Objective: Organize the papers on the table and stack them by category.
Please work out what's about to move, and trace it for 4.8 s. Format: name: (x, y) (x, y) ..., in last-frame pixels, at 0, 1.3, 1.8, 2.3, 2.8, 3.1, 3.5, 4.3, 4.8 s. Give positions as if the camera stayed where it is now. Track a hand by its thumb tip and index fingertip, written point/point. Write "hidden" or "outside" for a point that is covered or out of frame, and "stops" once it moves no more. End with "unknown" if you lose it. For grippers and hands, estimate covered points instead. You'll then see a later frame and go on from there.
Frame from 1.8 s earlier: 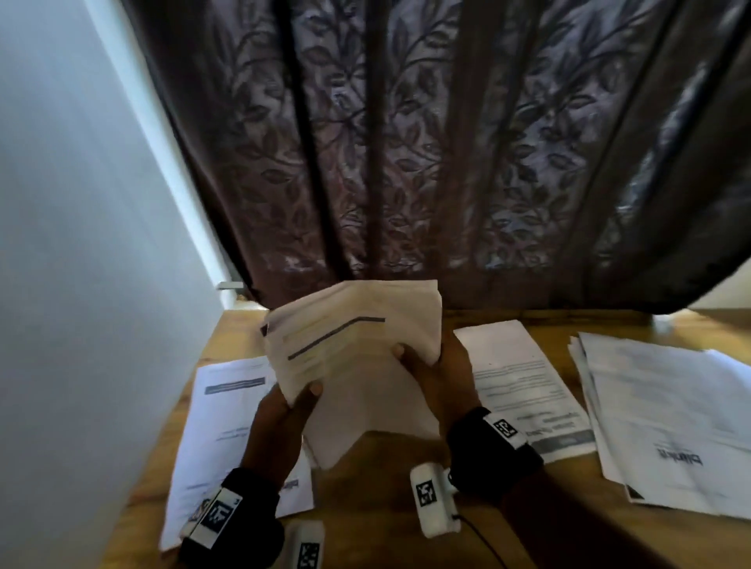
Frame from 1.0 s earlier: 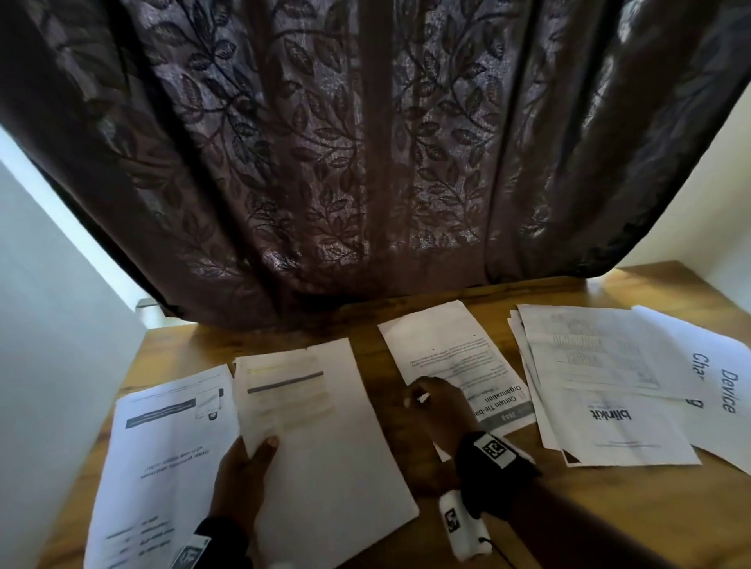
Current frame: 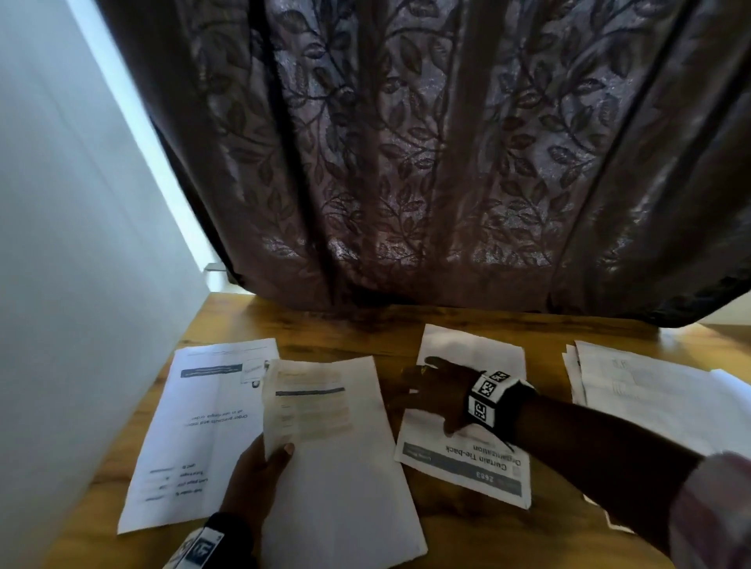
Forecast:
stack of white papers: (334, 463) (332, 491) (345, 489) (362, 435) (431, 374) (444, 390) (433, 438) (428, 453) (429, 449)
Curtain Tie-back Organization sheet: (467, 413) (400, 379) (343, 454) (365, 424) (441, 377) (460, 396) (442, 443) (424, 455) (426, 451)
blinkit sheet with illustration: (205, 428) (205, 428) (205, 428) (205, 428) (205, 428) (205, 428) (205, 428) (237, 400) (261, 405)
left hand: (289, 441)/(292, 427) (291, 439)/(292, 432) (286, 428)/(299, 428) (320, 416)/(325, 391) (388, 404)/(392, 373) (406, 407)/(406, 383) (380, 433)/(377, 407) (280, 424)/(280, 408) (296, 444)/(293, 412)
right hand: (449, 430)/(393, 397) (396, 321)/(393, 317) (376, 397)/(373, 385) (402, 387)/(398, 374) (477, 391)/(482, 362) (502, 400)/(496, 383) (484, 418)/(477, 414) (472, 444)/(469, 434) (474, 437)/(474, 429)

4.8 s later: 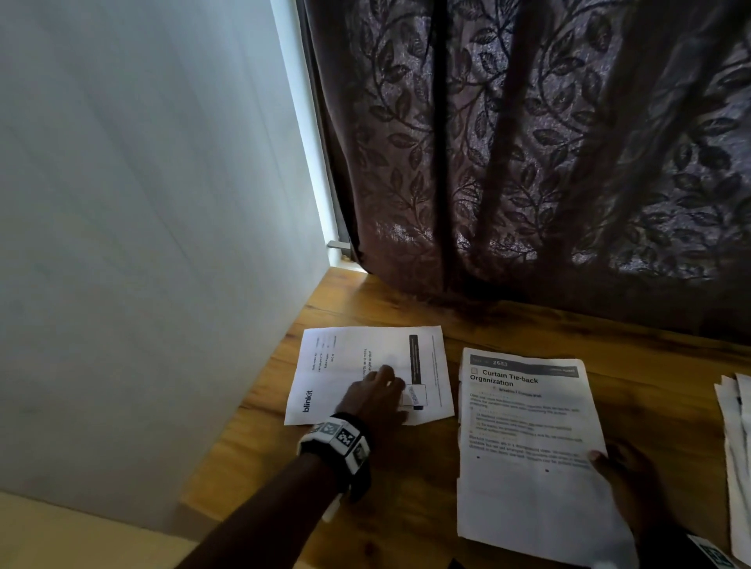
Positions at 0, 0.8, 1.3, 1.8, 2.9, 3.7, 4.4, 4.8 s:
stack of white papers: (535, 452) (531, 455) (534, 465) (532, 461) (601, 394) (637, 478) (638, 503) (639, 505)
blinkit sheet with illustration: (370, 373) (372, 350) (467, 345) (525, 455) (585, 390) (622, 475) (604, 495) (602, 496)
left hand: (403, 414)/(401, 384) (431, 365)/(432, 348) (502, 395)/(505, 391) (473, 506)/(496, 521) (560, 392)/(542, 365) (589, 448)/(593, 444) (598, 477)/(583, 449) (598, 475)/(584, 451)
right hand: (592, 451)/(591, 443) (591, 451)/(586, 439) (589, 450)/(583, 438) (598, 439)/(585, 437) (665, 420)/(674, 412) (734, 506)/(727, 495) outside outside

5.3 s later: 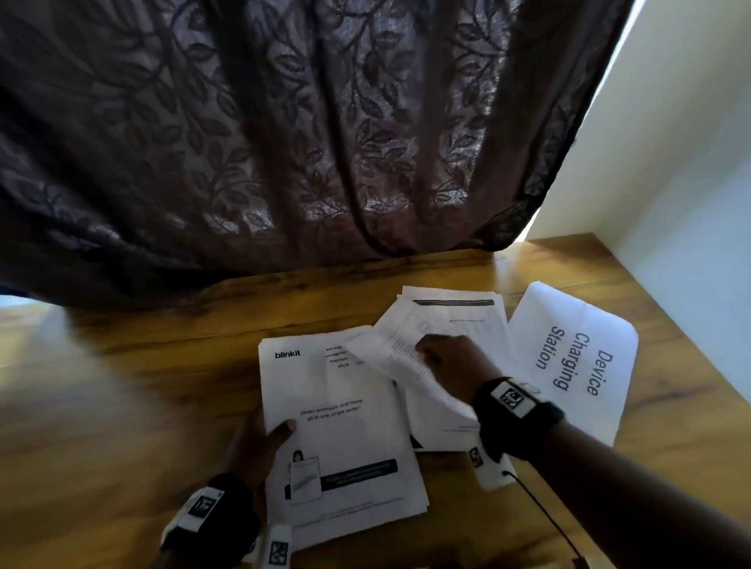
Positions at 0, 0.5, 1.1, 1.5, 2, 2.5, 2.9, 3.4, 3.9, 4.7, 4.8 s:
stack of white papers: (340, 434) (339, 439) (337, 441) (331, 471) (336, 453) (337, 450) (335, 447) (341, 451) (339, 452) (323, 464) (320, 466)
blinkit sheet with illustration: (340, 432) (339, 436) (337, 437) (331, 471) hidden hidden hidden hidden hidden (304, 482) (305, 478)
sheet with printed table: (428, 358) (438, 371) (443, 371) (374, 391) (343, 457) (345, 453) (342, 453) (349, 456) (352, 454) (372, 411) (372, 408)
left hand: (294, 421)/(287, 404) (293, 422)/(291, 407) (293, 420)/(291, 403) (283, 404)/(293, 405) (286, 424)/(287, 412) (286, 426)/(285, 410) (287, 426)/(283, 410) (293, 432)/(283, 410) (293, 423)/(285, 413) (284, 411)/(285, 410) (283, 411)/(285, 412)
right hand: (425, 352)/(417, 352) (422, 416)/(419, 403) (401, 391)/(399, 379) (373, 436)/(365, 427) (419, 480)/(382, 472) (398, 482)/(375, 462) (387, 427)/(402, 420) (374, 413)/(400, 395) (385, 392)/(400, 391) (438, 395)/(434, 409) (425, 404)/(424, 414)

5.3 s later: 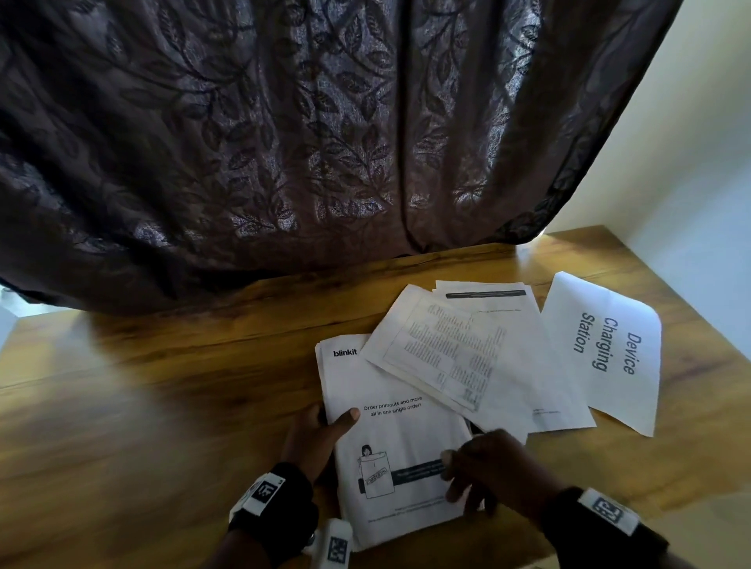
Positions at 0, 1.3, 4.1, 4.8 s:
stack of white papers: (393, 436) (405, 440) (395, 411) (403, 414)
sheet with printed table: (452, 364) (423, 406) (399, 411) hidden
Device Charging Station sheet: (602, 346) (602, 346) (515, 310) (406, 412)
blinkit cover sheet with black corner: (522, 340) (522, 340) (522, 340) (518, 355)
left hand: (361, 411)/(352, 407) (363, 409)/(351, 400) (373, 407)/(341, 387) (380, 409)/(354, 395)
right hand: (445, 453)/(452, 480) (458, 388)/(458, 384) (554, 323)/(548, 312) (485, 373)/(494, 361)

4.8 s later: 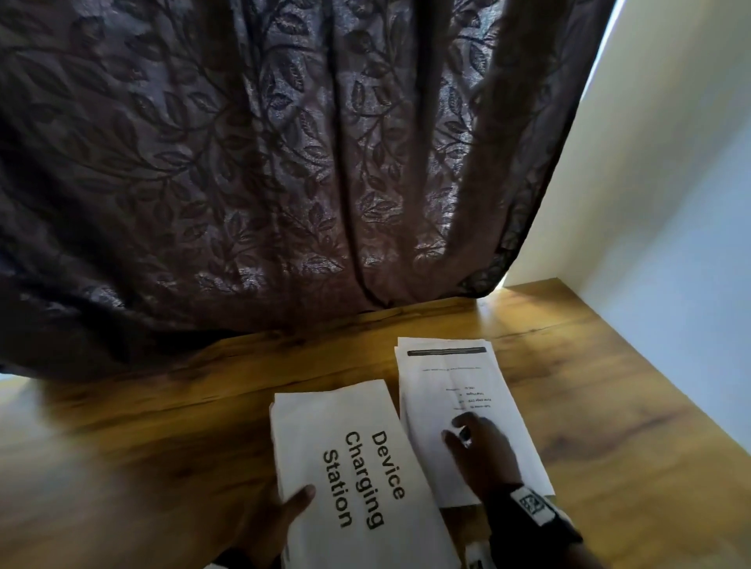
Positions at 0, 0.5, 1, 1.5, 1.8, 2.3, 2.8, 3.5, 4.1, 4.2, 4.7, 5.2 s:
stack of white papers: (356, 481) (354, 477) (347, 481) (339, 485) (344, 480) (342, 502) (345, 498) (345, 492) stops
Device Charging Station sheet: (358, 479) (356, 478) (348, 482) (340, 486) (345, 481) (276, 464) hidden hidden hidden hidden hidden hidden
blinkit cover sheet with black corner: (467, 413) (494, 420) (559, 428) (569, 424) (572, 428) (386, 495) (353, 498) (348, 492) stops
blinkit sheet with illustration: (406, 405) (406, 405) (406, 405) (406, 405) (406, 405) (406, 405) (406, 405) (501, 419) (510, 438) (516, 438) (514, 439) (504, 435)
left hand: (328, 477)/(307, 460) (320, 478)/(289, 454) unknown
right hand: (436, 433)/(447, 419) (523, 450)/(550, 431) (573, 446)/(597, 418) (525, 442)/(530, 427) (534, 426)/(532, 409) (410, 456)/(405, 452) (395, 445)/(381, 447) (484, 488)/(470, 419) (501, 437)/(495, 436) (505, 413)/(503, 412) (521, 428)/(566, 436) (543, 428)/(560, 416)

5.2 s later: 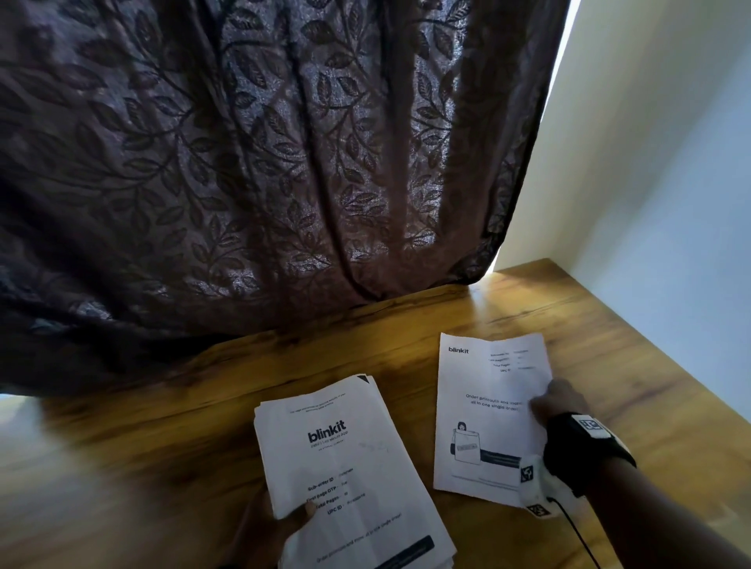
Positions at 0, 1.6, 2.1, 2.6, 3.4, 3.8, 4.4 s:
stack of white papers: (347, 481) hidden hidden (363, 367) (407, 390) (427, 360) (435, 392)
blinkit sheet with illustration: (495, 417) hidden hidden (369, 359) (424, 378) (452, 349) (473, 374)

